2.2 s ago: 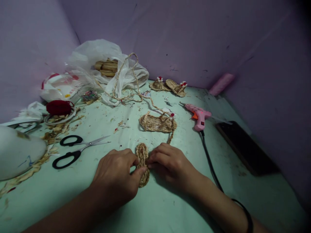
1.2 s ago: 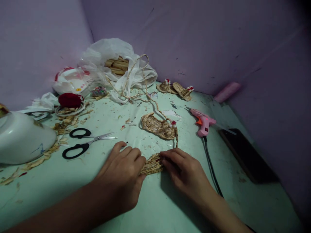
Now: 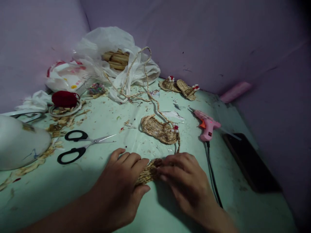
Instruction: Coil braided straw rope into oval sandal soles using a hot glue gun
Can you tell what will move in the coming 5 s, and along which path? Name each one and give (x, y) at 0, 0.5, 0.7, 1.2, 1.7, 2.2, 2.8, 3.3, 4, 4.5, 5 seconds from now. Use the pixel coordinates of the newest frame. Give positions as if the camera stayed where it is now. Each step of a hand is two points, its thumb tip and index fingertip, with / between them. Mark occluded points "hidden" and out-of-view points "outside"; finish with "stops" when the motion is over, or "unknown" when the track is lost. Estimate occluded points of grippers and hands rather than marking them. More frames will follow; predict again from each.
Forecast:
coiled straw sole with trailing rope: (148, 173) (151, 170) (151, 169) (148, 169) (151, 164) (150, 167) (148, 167) (149, 167) (148, 163) (147, 164) (152, 174)
left hand: (141, 181)/(150, 169) (142, 175)/(150, 175) (144, 171)/(147, 176) (140, 175)/(142, 177) (147, 166)/(144, 156) (149, 173)/(148, 162) (147, 173)/(148, 167) (146, 173)/(144, 164) (149, 169)/(144, 161) (147, 166)/(142, 157) (157, 172)/(148, 155)
right hand: (168, 174)/(159, 170) (167, 181)/(152, 178) (166, 180)/(151, 177) (163, 174)/(156, 170) (161, 171)/(158, 173) (151, 179)/(153, 182) (153, 178)/(154, 183) (180, 160)/(182, 176) (200, 156)/(194, 160) (166, 160)/(172, 164) (158, 167)/(160, 175)

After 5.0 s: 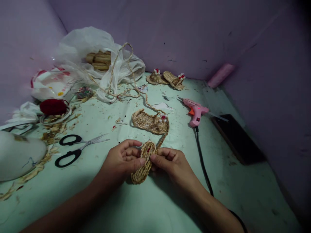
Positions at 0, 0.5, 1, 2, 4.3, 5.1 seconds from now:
coiled straw sole with trailing rope: (143, 162) (139, 164) (141, 163) (141, 164) (135, 157) (135, 158)
pink hot glue gun: (195, 109) (195, 109) (195, 109) (195, 109) (187, 163) (178, 160)
left hand: (147, 160)/(140, 147) (145, 160)/(142, 146) (150, 162)/(141, 147) (150, 165)/(144, 148) (136, 158)/(142, 150) unknown
right hand: (147, 155)/(151, 163) (144, 156)/(153, 160) (150, 160)/(145, 160) (152, 161)/(148, 162) (189, 181)/(184, 170) (184, 173)/(177, 174)

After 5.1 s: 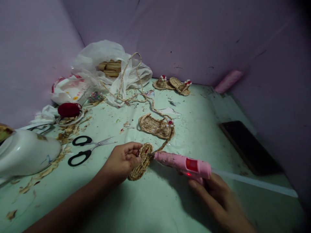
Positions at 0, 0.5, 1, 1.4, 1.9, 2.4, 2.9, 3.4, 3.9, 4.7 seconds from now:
coiled straw sole with trailing rope: (142, 161) (142, 162) (141, 161) (141, 162) (142, 162) (143, 159) (141, 158) (147, 164) stops
pink hot glue gun: (186, 166) (184, 167) (183, 170) (182, 172) (196, 164) (203, 116) (199, 117) stops
right hand: (192, 180)/(185, 180) (191, 182)/(181, 179) (188, 186)/(183, 188) (190, 187)/(184, 189) (199, 178)/(191, 175) (204, 118)/(202, 122) (154, 155)/(153, 154) (158, 171)/(159, 176) (156, 170)/(155, 170) (160, 165)/(157, 166)

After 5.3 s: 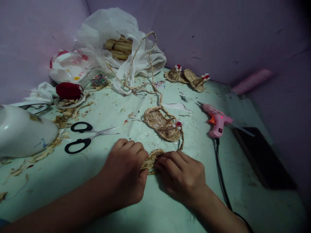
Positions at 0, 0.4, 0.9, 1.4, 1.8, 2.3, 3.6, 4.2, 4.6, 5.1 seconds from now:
right hand: (160, 163)/(158, 164) (161, 162)/(158, 163) (163, 163)/(160, 161) (163, 165)/(155, 163) (161, 165)/(155, 164) (160, 165)/(155, 165) (163, 160)/(163, 157) (163, 160)/(165, 159) (168, 159)/(167, 158) (170, 157)/(173, 160)

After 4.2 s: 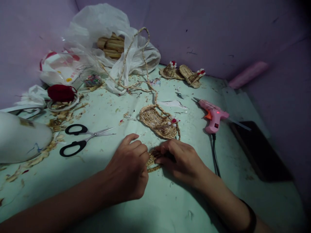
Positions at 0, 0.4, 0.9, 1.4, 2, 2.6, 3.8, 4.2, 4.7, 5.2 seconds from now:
coiled straw sole with trailing rope: (152, 160) (152, 160) (152, 160) (148, 163) (144, 169) (139, 153) stops
pink hot glue gun: (214, 113) (214, 113) (214, 113) (214, 113) (215, 114) (193, 181) (185, 176) (190, 177) (196, 177) (206, 177)
left hand: (142, 168)/(145, 169) (142, 167)/(147, 165) (142, 165)/(147, 163) (141, 166)/(139, 161) (139, 174)/(142, 163) (136, 161)/(135, 150) (135, 160)/(136, 150) (136, 161)/(136, 150) stops
right hand: (160, 158)/(161, 158) (164, 157)/(164, 156) (167, 156)/(169, 158) (200, 137)/(193, 133) (211, 112)/(209, 108) (200, 202)/(182, 183) (190, 195)/(180, 182) (193, 196)/(185, 184) (199, 193)/(186, 178) (206, 194)/(196, 182)

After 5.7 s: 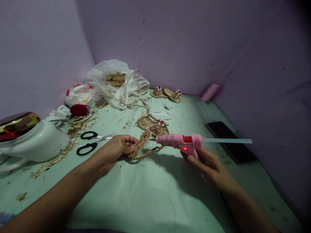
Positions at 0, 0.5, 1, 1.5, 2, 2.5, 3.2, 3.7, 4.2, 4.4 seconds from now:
coiled straw sole with trailing rope: (140, 145) (140, 145) (140, 145) (139, 151) (141, 150) (144, 150) stops
pink hot glue gun: (183, 142) (185, 140) (185, 141) (196, 117) (183, 118) stops
left hand: (139, 150)/(138, 144) (139, 150)/(137, 144) (139, 150)/(137, 144) (138, 153)/(138, 152) (133, 151)/(138, 155) (137, 155)/(142, 155) (135, 161)/(139, 163) stops
right hand: (185, 156)/(182, 155) (187, 154)/(183, 153) (187, 155)/(183, 152) (196, 122)/(193, 127) (163, 145)/(160, 145) (157, 157)/(155, 156) (156, 149)/(155, 151) (159, 146)/(156, 148) (160, 143)/(158, 144) (159, 141)/(160, 144)

